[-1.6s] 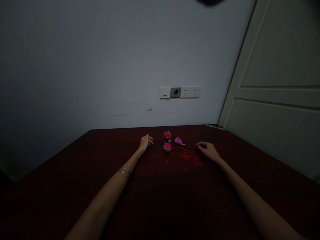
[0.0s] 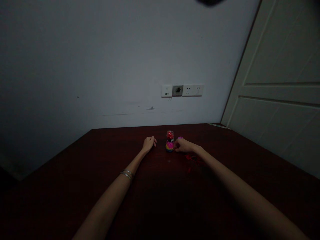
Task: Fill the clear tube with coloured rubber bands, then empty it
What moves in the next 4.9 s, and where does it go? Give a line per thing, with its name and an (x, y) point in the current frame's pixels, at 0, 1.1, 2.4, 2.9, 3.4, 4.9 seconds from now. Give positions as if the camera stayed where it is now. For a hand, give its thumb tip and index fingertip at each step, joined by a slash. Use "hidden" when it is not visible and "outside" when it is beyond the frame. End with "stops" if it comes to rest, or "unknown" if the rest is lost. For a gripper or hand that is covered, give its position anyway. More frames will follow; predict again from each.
red rubber band: (175, 149) (173, 129) hidden hidden hidden hidden
small bunch of red rubber bands: hidden hidden hidden (189, 156) (189, 156) (186, 143)
right hand: (177, 151)/(176, 151) (176, 129)/(173, 130) (167, 127)/(172, 135) (174, 128)/(174, 131) (193, 154)/(187, 147) (189, 144)/(186, 144)

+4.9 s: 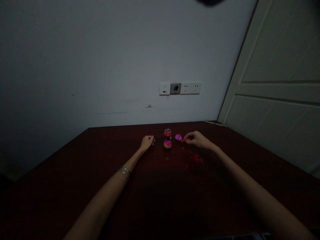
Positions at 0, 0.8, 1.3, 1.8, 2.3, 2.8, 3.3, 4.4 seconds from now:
small bunch of red rubber bands: (183, 141) (166, 129) (167, 130) hidden hidden hidden hidden hidden
left hand: (153, 136)/(155, 142) (153, 136)/(155, 142) (154, 136)/(155, 142) (152, 135)/(154, 140) (165, 149)/(163, 151) (170, 155)/(170, 156) (185, 156)/(186, 155) (190, 168)/(189, 151)
right hand: (187, 142)/(183, 142) (168, 132)/(166, 132) (166, 126)/(169, 132) (167, 121)/(168, 129) (190, 130)/(188, 136) (200, 154)/(194, 150) (200, 159)/(191, 152) (201, 160)/(194, 152)

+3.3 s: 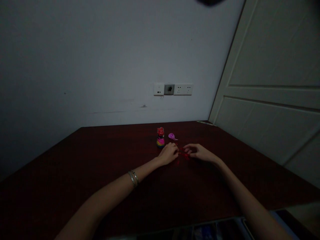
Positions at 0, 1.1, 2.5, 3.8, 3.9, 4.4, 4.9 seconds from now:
small bunch of red rubber bands: hidden (184, 153) (182, 154) (176, 134) (171, 127) (159, 129) (160, 130)
left hand: (178, 154)/(179, 153) (182, 164)/(181, 148) (182, 160)/(182, 155) (174, 134)/(175, 135) (169, 128)/(169, 128) (159, 129)/(160, 130) (159, 128)/(161, 129)
right hand: (191, 156)/(183, 149) (192, 157)/(186, 150) (185, 158)/(183, 152) (185, 156)/(184, 156) stops

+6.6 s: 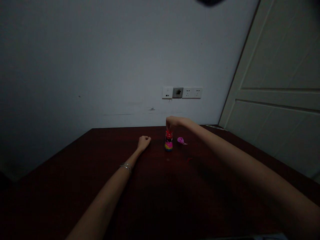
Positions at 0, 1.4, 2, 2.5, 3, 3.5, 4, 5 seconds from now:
a few red rubber bands: (190, 159) (190, 159) (190, 159) (190, 159) (188, 158) (188, 159) (179, 135) (168, 133)
right hand: (171, 132)/(168, 131) (163, 130)/(165, 134) (168, 125)/(172, 131) (190, 156)/(184, 150) (190, 160)/(186, 158) (191, 159)/(188, 161) (182, 134)/(179, 135) (166, 127)/(167, 131)

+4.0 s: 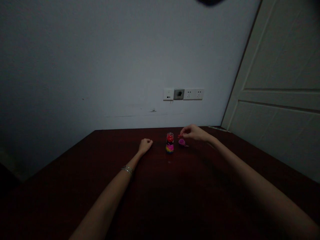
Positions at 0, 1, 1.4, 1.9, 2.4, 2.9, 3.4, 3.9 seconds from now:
pink lid with loop: (182, 142) (182, 142) (182, 142) (182, 141) (178, 135) (173, 132) (173, 129) (172, 133)
a few red rubber bands: (180, 137) (170, 135) hidden hidden hidden hidden hidden hidden
left hand: (152, 141)/(152, 145) (152, 141)/(152, 146) (151, 140)/(151, 144) (155, 137)/(156, 138) (173, 146)/(172, 138) (173, 144)/(173, 140) stops
right hand: (183, 136)/(180, 137) (167, 129)/(168, 133) (175, 127)/(174, 130) (182, 147)/(182, 139) (179, 140)/(178, 135) (174, 135)/(170, 131) (174, 132)/(171, 127) (174, 136)/(169, 132)

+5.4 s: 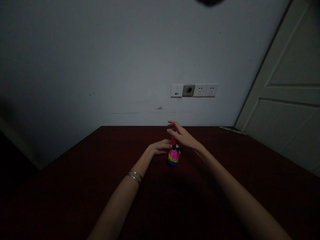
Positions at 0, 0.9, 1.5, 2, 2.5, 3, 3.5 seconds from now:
clear tube of coloured rubber bands: (174, 149) (169, 145) (172, 145) (172, 147) (171, 148) (169, 148) (176, 144)
pink lid with loop: (178, 133) (171, 131) (172, 131) (172, 133) (171, 134) (172, 135) (180, 135)
left hand: (171, 147)/(178, 148) (165, 137)/(176, 143) (168, 140)/(178, 141) (168, 142)/(176, 141) (167, 144)/(175, 143) (168, 144)/(174, 143) (172, 145)/(176, 142)
right hand: (169, 131)/(168, 123) (173, 132)/(170, 118) (174, 130)/(170, 119) (170, 135)/(169, 123) (172, 137)/(167, 125) (172, 138)/(169, 129) (179, 139)/(173, 130)

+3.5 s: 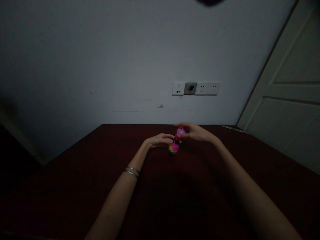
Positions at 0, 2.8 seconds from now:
clear tube of coloured rubber bands: (176, 143) (234, 140)
pink lid with loop: (181, 133) (238, 132)
left hand: (172, 143)/(176, 140) (155, 136)/(154, 134)
right hand: (180, 137)/(174, 128) (222, 117)/(238, 102)

